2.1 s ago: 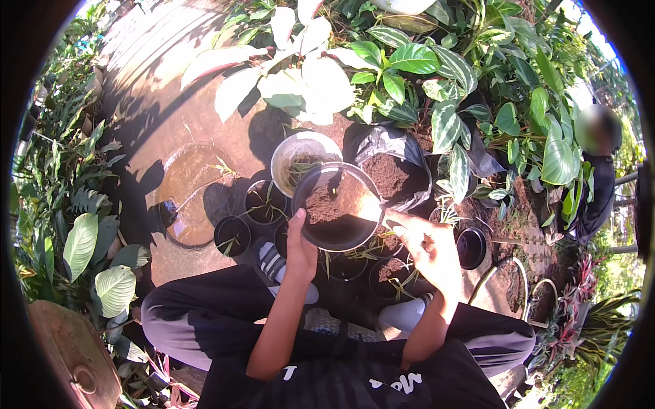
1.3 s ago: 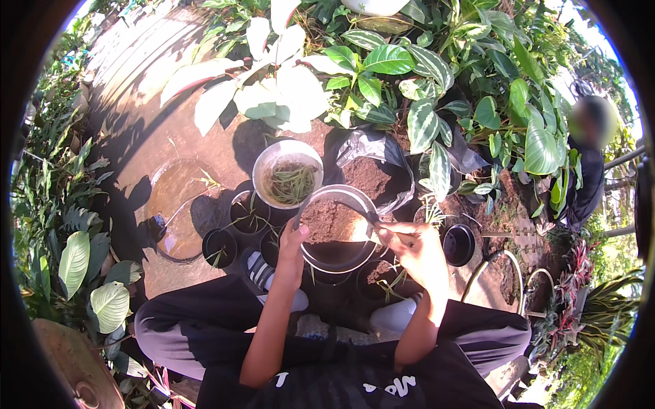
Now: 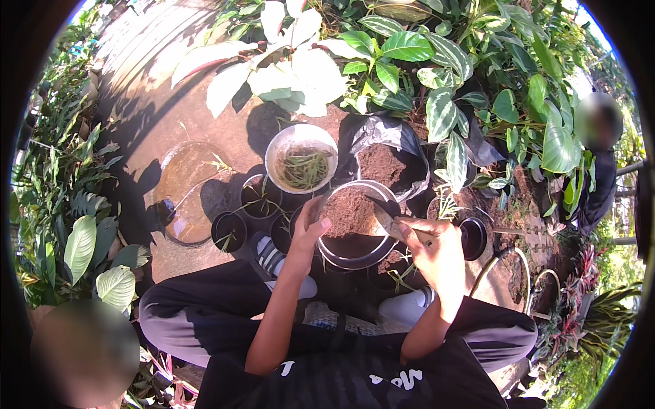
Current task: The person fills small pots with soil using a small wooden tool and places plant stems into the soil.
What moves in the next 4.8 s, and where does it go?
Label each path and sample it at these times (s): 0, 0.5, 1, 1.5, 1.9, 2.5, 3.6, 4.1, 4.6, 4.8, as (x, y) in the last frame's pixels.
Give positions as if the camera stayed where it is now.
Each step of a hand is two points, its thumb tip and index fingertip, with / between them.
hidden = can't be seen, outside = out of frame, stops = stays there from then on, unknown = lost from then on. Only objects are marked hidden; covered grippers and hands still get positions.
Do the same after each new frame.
black plastic plant pot: (357, 225) (360, 230) (357, 233) (354, 227) (359, 230) (341, 211) (297, 191) (296, 189) (304, 192) (316, 192)
small wooden-handled trowel: (394, 227) (370, 235) (370, 238) (391, 234) (374, 233) (393, 228) (391, 174) (391, 170) (406, 181) (413, 175)
left hand: (326, 221)/(325, 199) (325, 218)/(333, 202) (322, 217)/(331, 204) (317, 216)/(327, 199) (320, 218)/(331, 202) (301, 204)/(315, 189) (255, 206)/(275, 188) (256, 205)/(273, 188) (267, 204)/(285, 189) (277, 202)/(294, 189)
right hand: (407, 230)/(405, 220) (391, 246)/(383, 232) (393, 248)/(385, 234) (405, 238)/(403, 226) (393, 239)/(393, 228) (413, 240)/(411, 228) (394, 172)/(395, 168) (395, 173)/(396, 168) (417, 192)/(414, 183) (425, 189)/(424, 176)

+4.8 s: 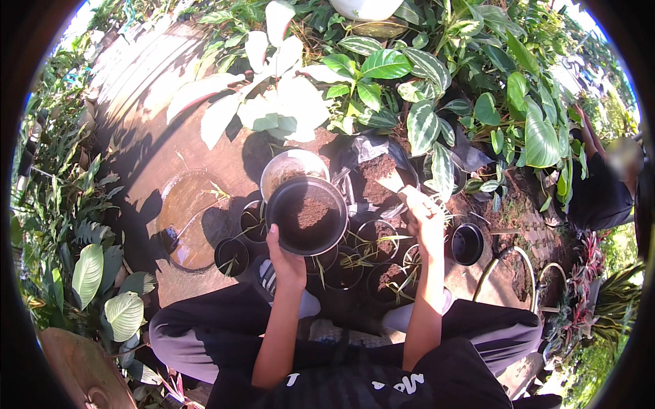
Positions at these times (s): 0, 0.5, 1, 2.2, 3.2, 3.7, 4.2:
black plastic plant pot: (307, 216) (318, 220) (329, 226) (292, 215) (288, 218) stops
small wooden-handled trowel: (399, 190) (347, 226) (351, 239) (389, 197) (370, 186) (365, 184) (379, 187)
left hand: (272, 227)/(287, 214) (282, 228)/(297, 215) (294, 233)/(304, 220) (259, 230)/(272, 217) (256, 235)/(269, 221) stops
right hand: (411, 202)/(409, 190) (367, 247)/(356, 226) (370, 250)/(361, 235) (394, 199)/(397, 193) (369, 184)/(367, 185) (362, 182)/(363, 182) (382, 200)/(381, 190)

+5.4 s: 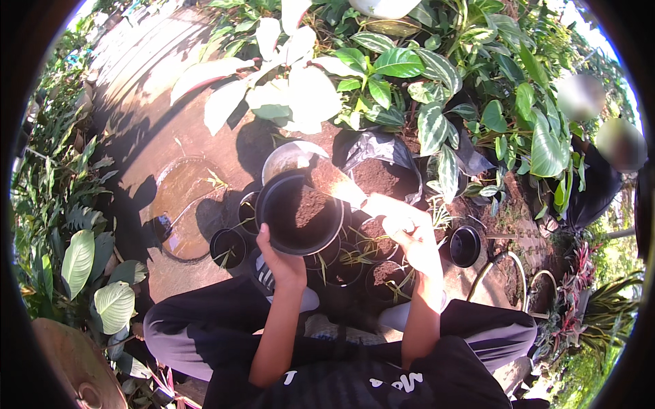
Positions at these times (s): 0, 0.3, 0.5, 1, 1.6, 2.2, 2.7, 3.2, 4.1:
black plastic plant pot: (300, 213) (286, 211) (287, 213) (286, 214) (293, 212) (288, 215) (289, 214) (291, 214) (311, 215)
small wooden-handled trowel: (356, 197) (403, 185) (394, 195) (392, 192) (389, 193) (389, 186) (397, 185) (393, 196) (359, 202)
left hand: (261, 227)/(278, 210) (250, 229)/(267, 211) (250, 230)/(267, 211) (250, 231)/(265, 213) (256, 229)/(271, 213) (253, 232)/(268, 215) (255, 230)/(271, 214) (256, 228)/(271, 212) (275, 222)/(290, 210)
right hand: (384, 226)/(379, 201) (419, 198)/(413, 184) (395, 194)/(394, 188) (390, 188)/(388, 185) (390, 192)/(390, 190) (392, 189)/(392, 186) (399, 190)/(402, 186) (401, 207)/(398, 197) (384, 229)/(376, 209)

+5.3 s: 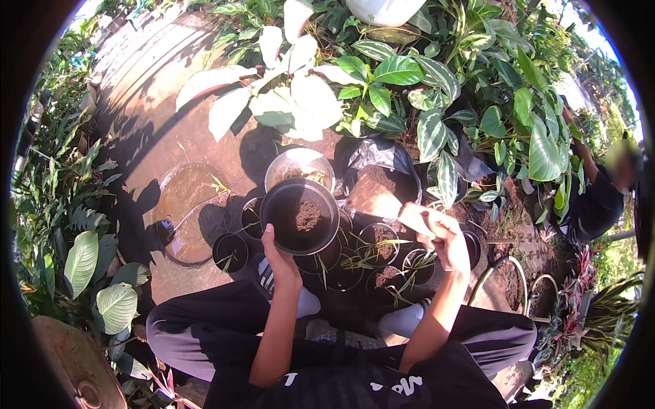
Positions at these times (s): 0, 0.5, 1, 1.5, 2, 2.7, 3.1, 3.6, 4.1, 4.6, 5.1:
black plastic plant pot: (300, 217) (302, 215) (300, 218) (298, 218) (299, 219) (302, 218) (303, 219) (310, 219) (314, 221) (336, 233) (344, 238)
small wooden-handled trowel: (394, 209) (374, 194) (372, 174) (387, 189) (389, 203) (394, 190) (394, 203) (385, 192) (362, 208) (362, 234) (367, 242)
left hand: (267, 227)/(281, 215) (264, 226)/(280, 215) (268, 227)/(283, 215) (266, 228)/(281, 217) (267, 229)/(281, 218) (269, 228)/(284, 217) (269, 229)/(285, 216) (275, 227)/(290, 216) (279, 228)/(292, 217) (297, 232)/(312, 220) (309, 236)/(319, 223)
right hand: (427, 219)/(415, 210) (374, 194)/(373, 187) (377, 181)/(375, 174) (395, 194)/(394, 188) (392, 201)/(389, 200) (398, 196)/(398, 190) (404, 213)/(402, 206) (408, 212)/(400, 197) (392, 233)/(384, 217) (385, 236)/(375, 229) (387, 255)/(379, 237)

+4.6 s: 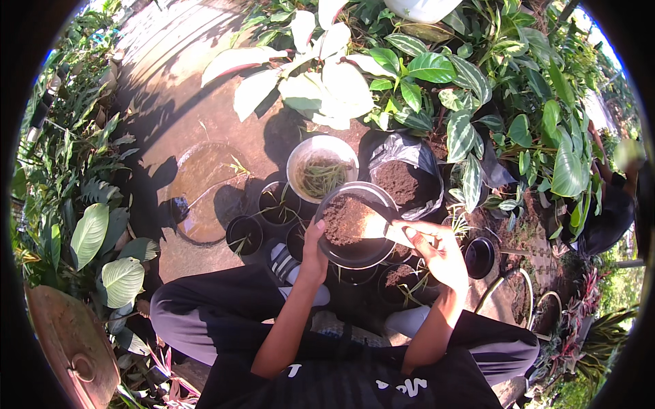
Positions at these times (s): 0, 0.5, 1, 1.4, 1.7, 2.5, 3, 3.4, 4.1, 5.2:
black plastic plant pot: (356, 225) (364, 232) (359, 229) (359, 229) (358, 227) (348, 218) (320, 204) (315, 201) (312, 203) (334, 201)
small wooden-handled trowel: (385, 229) (389, 238) (398, 240) (385, 234) (397, 236) (411, 231) (419, 209) (408, 210) (411, 203) (415, 186)
left hand: (317, 220)/(333, 210) (329, 226)/(339, 214) (327, 225)/(335, 213) (326, 226)/(335, 211) (328, 226)/(331, 209) (311, 218)/(322, 207) (283, 213)/(300, 200) (275, 213)/(293, 199) (274, 215)/(292, 200) (295, 209)/(313, 197)
right hand: (408, 234)/(397, 225) (407, 253)/(401, 234) (416, 253)/(411, 238) (400, 247)/(396, 230) (412, 247)/(410, 233) (434, 244)/(431, 230) (429, 216)/(422, 215) (412, 211)/(408, 212) (421, 200)/(415, 200) (418, 180)/(423, 177)

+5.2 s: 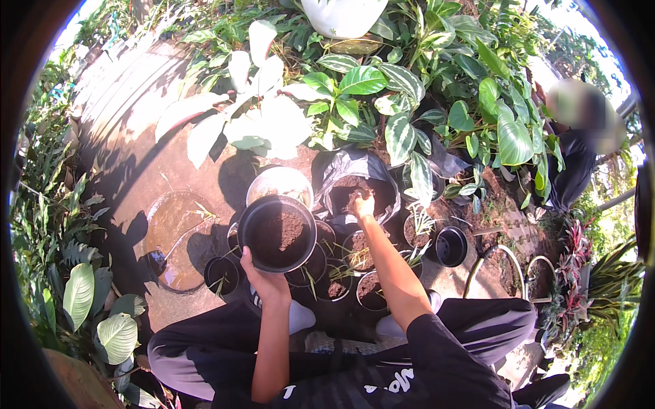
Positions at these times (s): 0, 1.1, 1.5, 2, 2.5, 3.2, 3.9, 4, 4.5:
black plastic plant pot: (277, 233) (267, 243) (275, 245) (269, 242) (255, 245) (259, 242) (271, 242) (274, 241) (269, 244)
small wooden-handled trowel: (357, 198) (353, 205) (327, 218) (322, 214) (344, 213) (339, 196) (344, 212) (336, 212) (316, 239)
left hand: (245, 250)/(259, 235) (238, 259)/(252, 246) (243, 258)/(257, 244) (239, 260)/(251, 245) (227, 263)/(241, 249) (229, 262)/(244, 247) (241, 258)/(255, 244) (243, 257)/(256, 243) (238, 260)/(252, 244)
right hand: (359, 192)/(363, 188) (360, 221)/(355, 210) (349, 245)/(340, 220) (347, 240)/(335, 219) (345, 216)/(341, 219) (337, 196)/(335, 199) (358, 234)/(352, 220) (356, 230)/(347, 217) (351, 258)/(332, 235)

